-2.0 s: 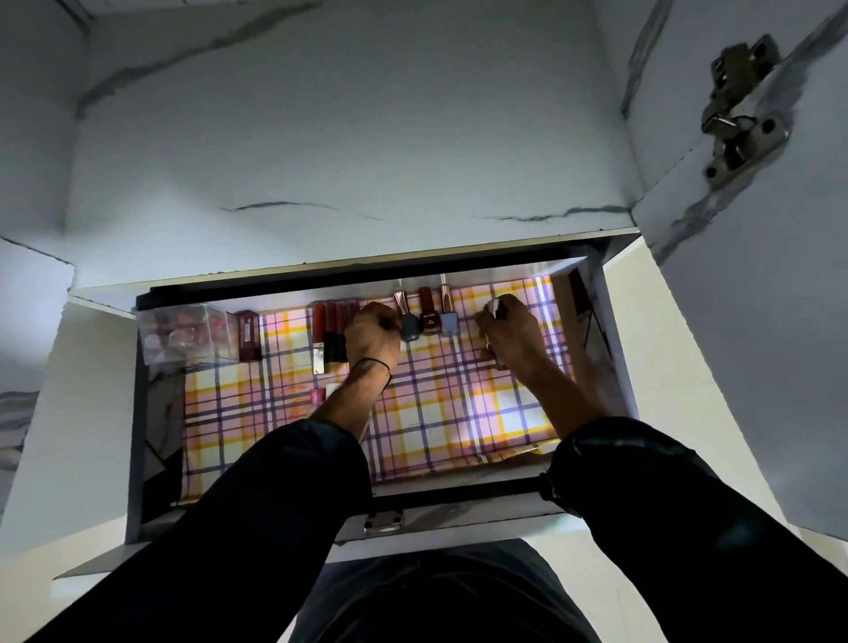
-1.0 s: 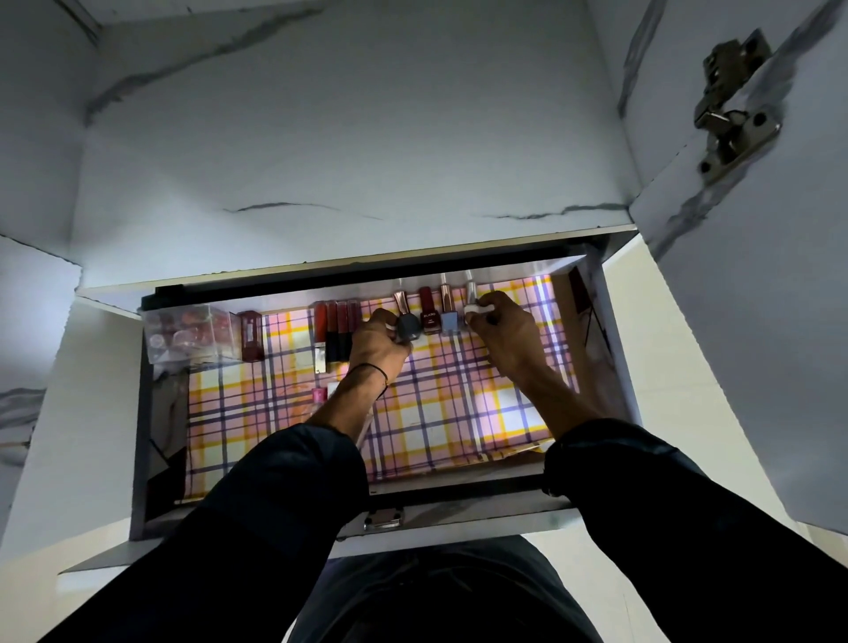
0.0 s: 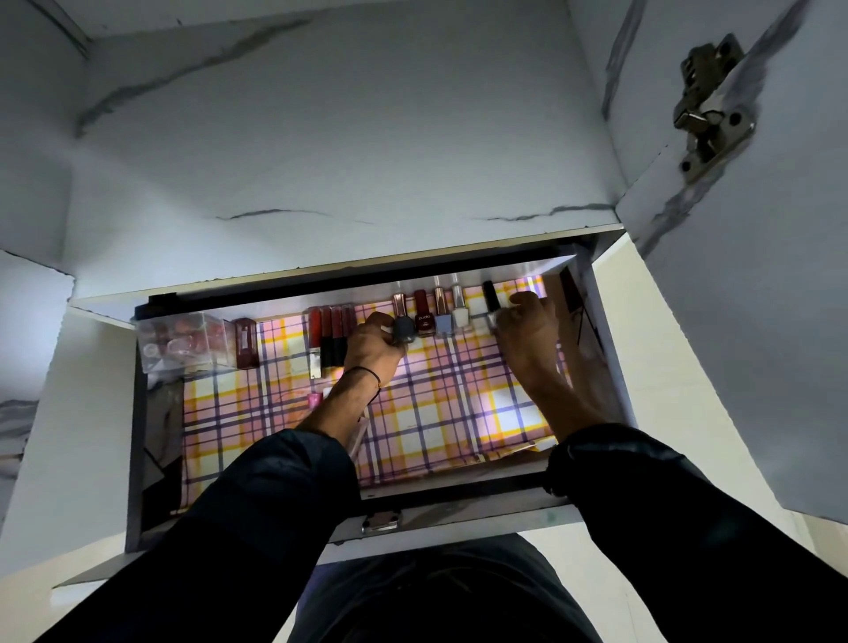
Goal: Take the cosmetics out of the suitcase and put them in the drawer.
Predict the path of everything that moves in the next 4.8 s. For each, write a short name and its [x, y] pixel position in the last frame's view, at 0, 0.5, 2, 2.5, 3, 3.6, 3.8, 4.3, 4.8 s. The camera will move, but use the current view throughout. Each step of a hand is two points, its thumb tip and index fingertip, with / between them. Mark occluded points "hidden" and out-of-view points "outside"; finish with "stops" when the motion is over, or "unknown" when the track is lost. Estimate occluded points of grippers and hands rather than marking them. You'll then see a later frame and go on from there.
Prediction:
white nail polish with black cap: [493, 308] [486, 312] [467, 338] hidden hidden hidden hidden hidden hidden
left hand: [405, 346]/[395, 326] [406, 347]/[397, 326] [317, 379]/[325, 363] outside outside outside outside outside outside
right hand: [503, 317]/[509, 301] [480, 326]/[492, 305] [390, 351]/[379, 334] outside outside outside outside outside outside

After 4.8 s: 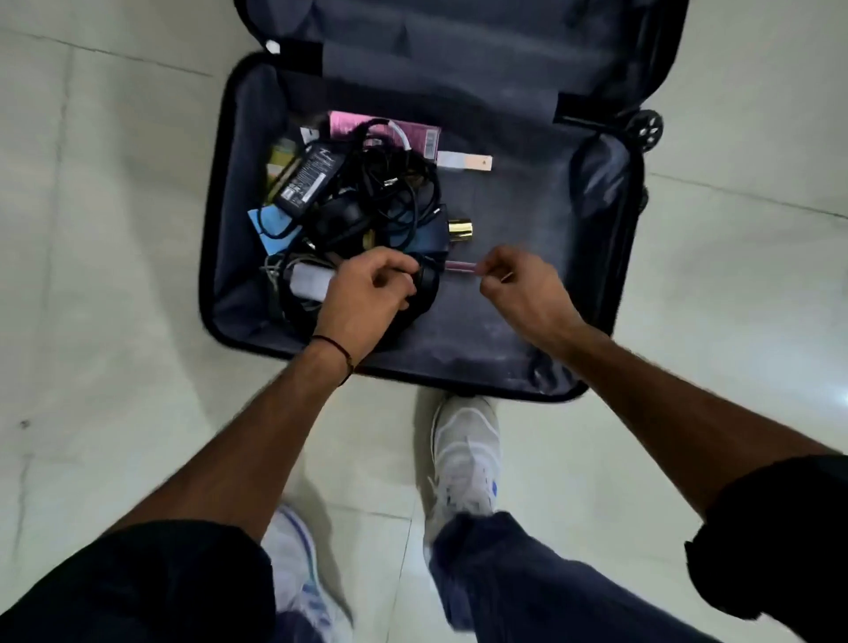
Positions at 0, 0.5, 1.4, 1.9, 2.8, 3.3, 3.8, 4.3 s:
maroon lip gloss with black cap: [458, 266] [451, 275] [469, 203] [473, 195] [486, 238] [514, 230] [509, 202] [367, 195]
white and rose-gold lipstick: [465, 162] [465, 162] [465, 162] [478, 205] [496, 279] [541, 276] [514, 245] [423, 236]
blue perfume bottle with gold cap: [432, 235] [432, 235] [432, 235] [432, 235] [438, 234] [478, 252] [419, 242] [269, 197]
black headphones: [398, 292] [398, 292] [398, 292] [398, 292] [398, 292] [398, 292] [398, 292] [376, 293]
black laptop charger with cable: [309, 179] [309, 179] [309, 179] [309, 179] [309, 179] [309, 179] [309, 179] [320, 166]
left hand: [404, 279]/[418, 269] [417, 249]/[420, 248] [413, 251]/[415, 245] [415, 252]/[416, 246] [428, 258]/[414, 248] [476, 286]/[453, 210] [446, 259]/[433, 221] [297, 192]/[293, 185]
right hand: [488, 282]/[478, 276] [466, 281]/[474, 273] [461, 211]/[458, 206] [461, 200]/[475, 192] [458, 255]/[459, 230] [479, 246]/[486, 235] [469, 193]/[467, 198] [371, 213]/[330, 181]

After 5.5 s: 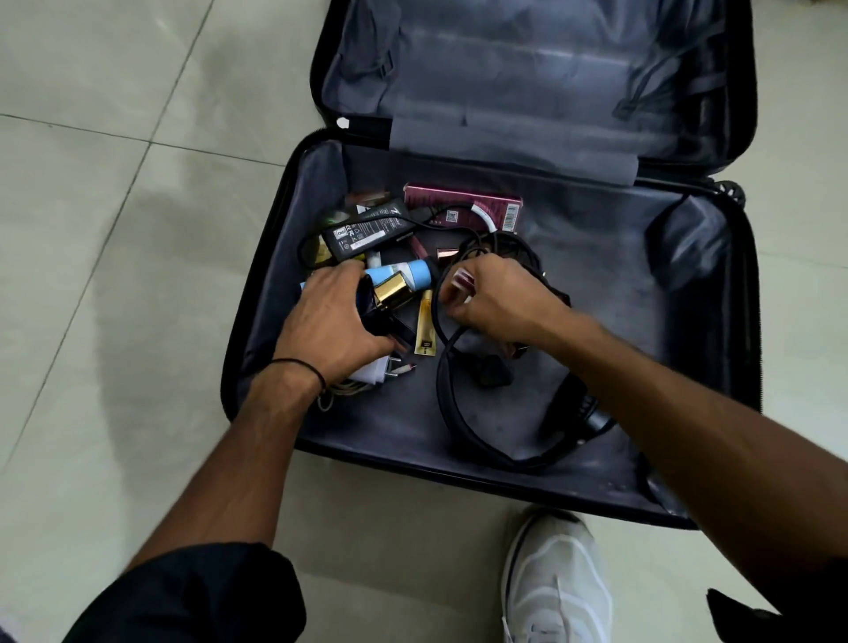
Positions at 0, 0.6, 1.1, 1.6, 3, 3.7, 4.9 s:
maroon lip gloss with black cap: [464, 281] [472, 297] [509, 287] [565, 292] [643, 306] hidden hidden
white and rose-gold lipstick: hidden [477, 358] [501, 346] [553, 348] [609, 331] hidden hidden
blue perfume bottle with gold cap: [371, 300] [359, 280] [427, 328] [458, 374] [456, 340] hidden hidden
black headphones: [523, 391] [609, 393] [609, 393] [609, 393] [609, 393] [609, 393] hidden
black laptop charger with cable: [367, 231] [377, 234] [385, 264] [385, 264] [385, 264] [385, 264] hidden
light blue tube: [395, 277] [395, 277] [408, 302] [389, 307] [389, 307] [389, 307] hidden
small gold tube: [425, 323] [425, 323] [436, 323] [445, 323] hidden hidden hidden
left hand: [395, 342]/[367, 283] [385, 308]/[341, 268] [452, 356]/[428, 313] [466, 407]/[442, 327] [514, 343]/[480, 338] unknown
right hand: [462, 306]/[451, 304] [456, 332]/[450, 334] [484, 317]/[475, 320] [530, 317]/[525, 320] [577, 255]/[564, 268] unknown

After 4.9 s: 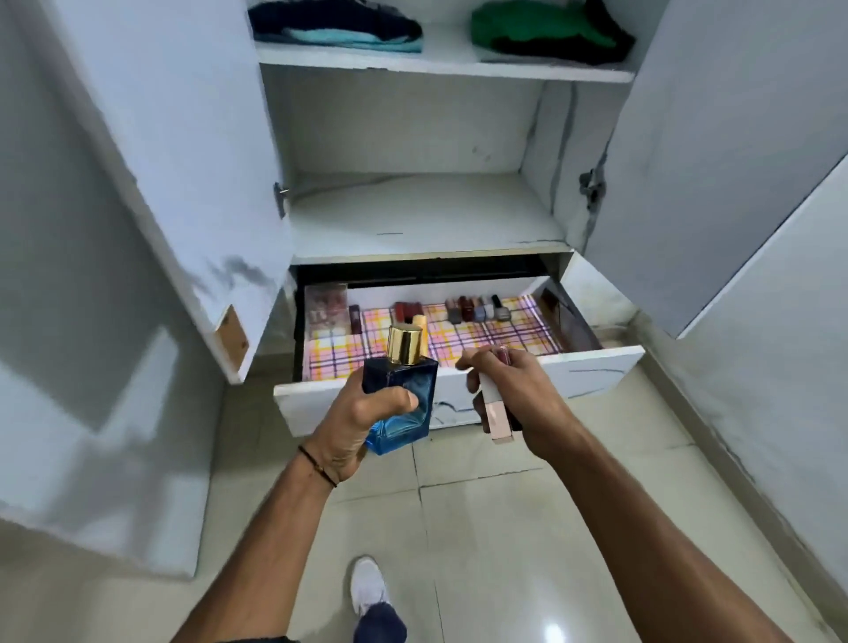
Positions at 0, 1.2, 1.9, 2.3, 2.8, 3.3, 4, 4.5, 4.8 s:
maroon lip gloss with black cap: [505, 378] [493, 327] [454, 351] [454, 357] [447, 356] [456, 352] [483, 340] [473, 331] [450, 330]
white and rose-gold lipstick: [494, 407] [498, 342] hidden hidden hidden hidden [466, 336] [455, 317] [423, 321]
blue perfume bottle with gold cap: [399, 395] [465, 273] [386, 302] [380, 308] [385, 301] [392, 295] stops
small gold tube: [420, 329] [478, 308] [441, 334] [442, 344] [442, 345] [448, 349] stops
left hand: [418, 401]/[430, 376] [456, 321]/[442, 323] [375, 347]/[364, 339] [372, 349]/[360, 342] [380, 348]/[370, 328] [420, 362]/[411, 335] [430, 331]/[430, 324] [448, 306]/[445, 312] [421, 319]/[416, 323]
right hand: [466, 350]/[460, 371] [476, 323]/[479, 329] [439, 349]/[441, 351] [450, 355]/[449, 349] [442, 352]/[438, 344] [452, 348]/[447, 343] [464, 327]/[462, 326] [459, 312]/[456, 310] [433, 310]/[431, 312]

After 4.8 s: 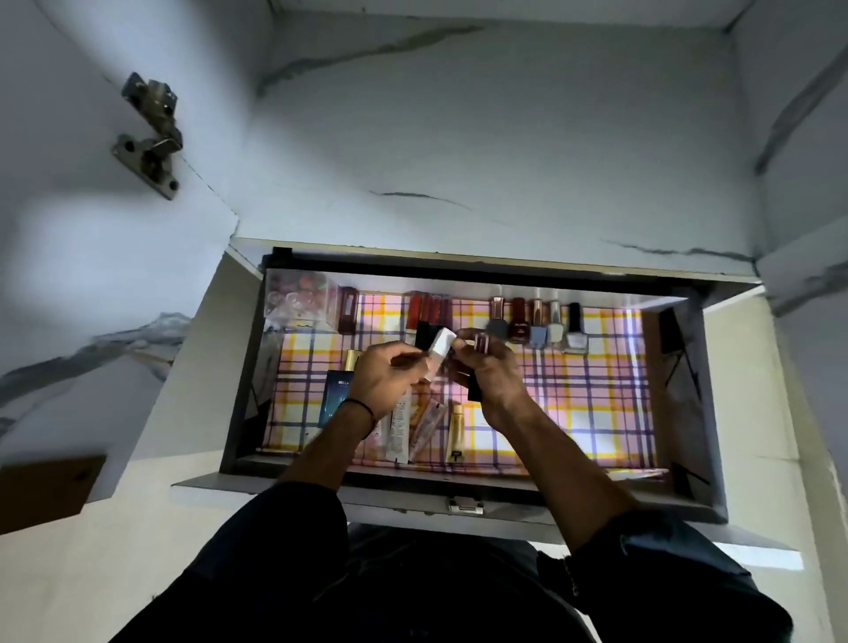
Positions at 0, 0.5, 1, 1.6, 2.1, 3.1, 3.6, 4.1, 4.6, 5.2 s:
maroon lip gloss with black cap: [478, 369] [491, 376] [462, 371] [470, 375] [458, 325] stops
white and rose-gold lipstick: [437, 353] [374, 304] [368, 296] [365, 309] stops
blue perfume bottle with gold cap: [339, 394] [339, 394] [339, 394] [339, 394] [339, 394] [339, 394] [329, 404] [324, 430] [308, 424] [277, 421]
left hand: [430, 361]/[424, 356] [369, 314]/[366, 321] [372, 311]/[364, 302] [395, 322]/[386, 304] [414, 351]/[403, 320] [389, 344]/[382, 326] [345, 398]/[340, 364] [340, 427]/[335, 396] [296, 395]/[300, 374] [251, 399]/[251, 385]
right hand: [455, 344]/[454, 338] [472, 349]/[467, 352] [471, 341]/[448, 342] [472, 344]/[467, 347] [483, 309]/[477, 312] [471, 375]/[465, 357] [381, 405]/[390, 370] [377, 414]/[383, 368] [346, 442]/[350, 390] [303, 429]/[304, 385]

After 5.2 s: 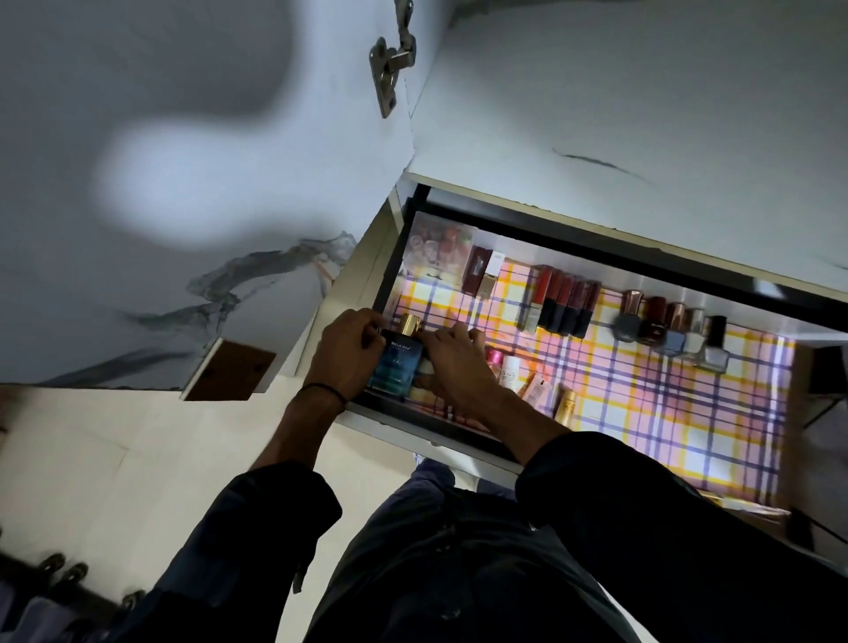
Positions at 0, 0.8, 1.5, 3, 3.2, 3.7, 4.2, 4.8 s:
small gold tube: [566, 407] [566, 407] [566, 407] hidden [581, 424] [583, 423] [580, 440] [590, 439]
white cream tube: [510, 375] [510, 375] [488, 382] [523, 399] [535, 404] stops
left hand: [381, 336]/[381, 322] [505, 379]/[489, 360] [464, 365]/[460, 348] [523, 382]/[502, 394] [531, 384]/[506, 393] [539, 395]/[519, 391] [533, 398]/[520, 398] [539, 403]/[521, 399]
right hand: [414, 376]/[420, 334] [544, 386]/[553, 365] [485, 381]/[495, 343] [542, 398]/[540, 366] [592, 391]/[595, 370] [585, 401]/[594, 389] [556, 415]/[570, 377] [574, 410]/[591, 383]

